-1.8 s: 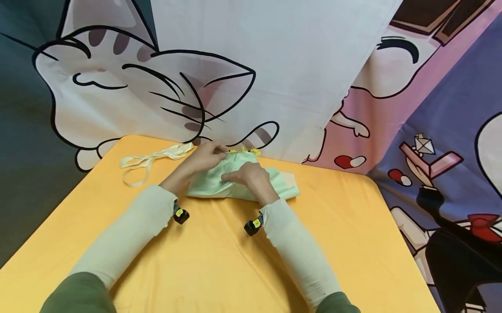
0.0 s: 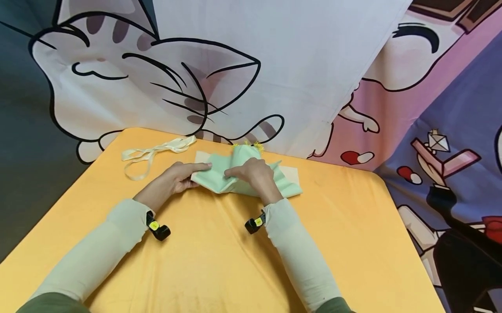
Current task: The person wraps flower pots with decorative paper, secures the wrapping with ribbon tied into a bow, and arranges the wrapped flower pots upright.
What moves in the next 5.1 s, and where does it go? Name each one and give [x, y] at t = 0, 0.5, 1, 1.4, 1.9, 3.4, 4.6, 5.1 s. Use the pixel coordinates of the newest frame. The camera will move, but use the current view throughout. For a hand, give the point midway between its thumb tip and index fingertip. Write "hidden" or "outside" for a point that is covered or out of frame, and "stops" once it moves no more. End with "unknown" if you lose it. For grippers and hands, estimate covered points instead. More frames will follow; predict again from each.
flower pot in mint green wrapping paper: [243, 173] [246, 171] [245, 171] [247, 171] [247, 173] [255, 175] stops
left hand: [207, 168] [220, 157] unknown
right hand: [236, 173] [234, 175] [235, 175] [235, 175] [237, 167] [250, 166] [252, 176] [261, 176]

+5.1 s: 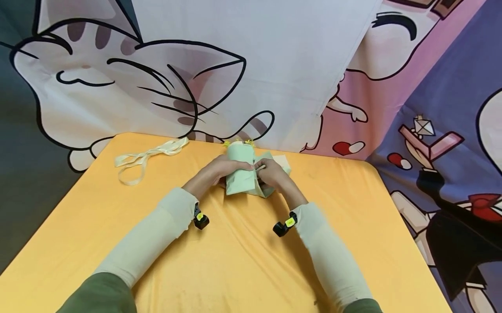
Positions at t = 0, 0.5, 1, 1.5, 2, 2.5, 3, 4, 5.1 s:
left hand: [246, 168] [244, 168] [244, 167] [239, 164] [233, 161] [238, 163] [234, 154] [237, 159] [234, 163]
right hand: [254, 173] [274, 167] [267, 176] [263, 162] [255, 155] [256, 161] [250, 161] [243, 169] [238, 155]

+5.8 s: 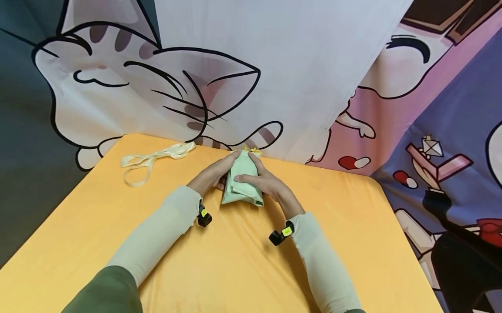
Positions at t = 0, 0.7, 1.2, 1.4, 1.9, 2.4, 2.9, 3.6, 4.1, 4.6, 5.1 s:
flower pot in mint green wrapping paper: [243, 179] [245, 179] [246, 182] [245, 188] [244, 204] stops
cream ribbon: [152, 157] [152, 157] [152, 157] [152, 157] [152, 157] [152, 157] [170, 153] [161, 156] [188, 162] [214, 165] [199, 164]
left hand: [240, 163] [240, 176] [240, 179] [240, 186] [238, 200] [220, 166] [162, 150] [206, 143] [258, 146] [212, 155] [202, 157]
right hand: [243, 163] [239, 177] [247, 176] [247, 183] [241, 203] stops

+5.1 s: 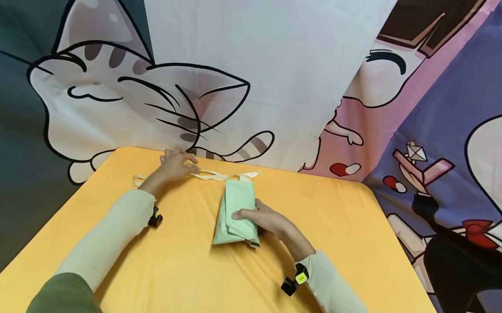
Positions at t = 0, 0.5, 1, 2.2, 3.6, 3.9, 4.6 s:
cream ribbon: [193, 173] [179, 174] [182, 173] [182, 173] [213, 176] [220, 176] [221, 176]
left hand: [195, 167] [164, 135] [180, 160] [237, 212] stops
right hand: [238, 212] [237, 211] [236, 211] [242, 208] [323, 190] [344, 194] [265, 199]

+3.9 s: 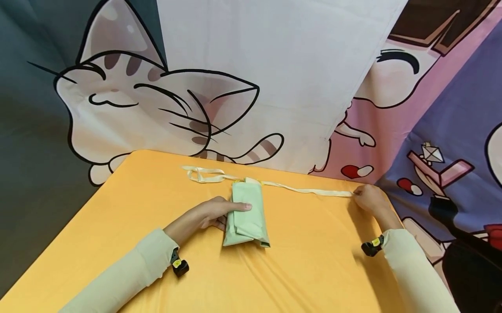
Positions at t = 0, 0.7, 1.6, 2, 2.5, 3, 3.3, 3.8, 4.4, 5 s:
cream ribbon: [231, 178] [231, 177] [230, 177] [229, 177] [218, 180] [215, 179] [214, 179] [231, 178] stops
right hand: [356, 197] [275, 201] [242, 219] [241, 219] [242, 218] [242, 217] [243, 216] [241, 216] [264, 202] [343, 201]

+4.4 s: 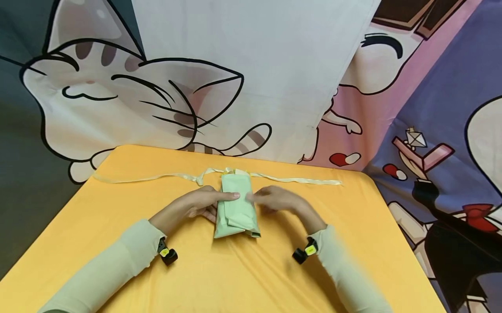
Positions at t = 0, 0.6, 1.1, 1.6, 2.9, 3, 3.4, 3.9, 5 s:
cream ribbon: [216, 171] [216, 172] [217, 169] [217, 169] [225, 169] [226, 170] [224, 194] [220, 200] [220, 200]
left hand: [233, 205] [231, 205] [232, 204] [234, 202] [221, 169] [221, 170] [221, 195] [227, 190] [238, 199]
right hand: [253, 194] [331, 190] [308, 187] [237, 209] [236, 210] [236, 210] [235, 208] [235, 206] [233, 203]

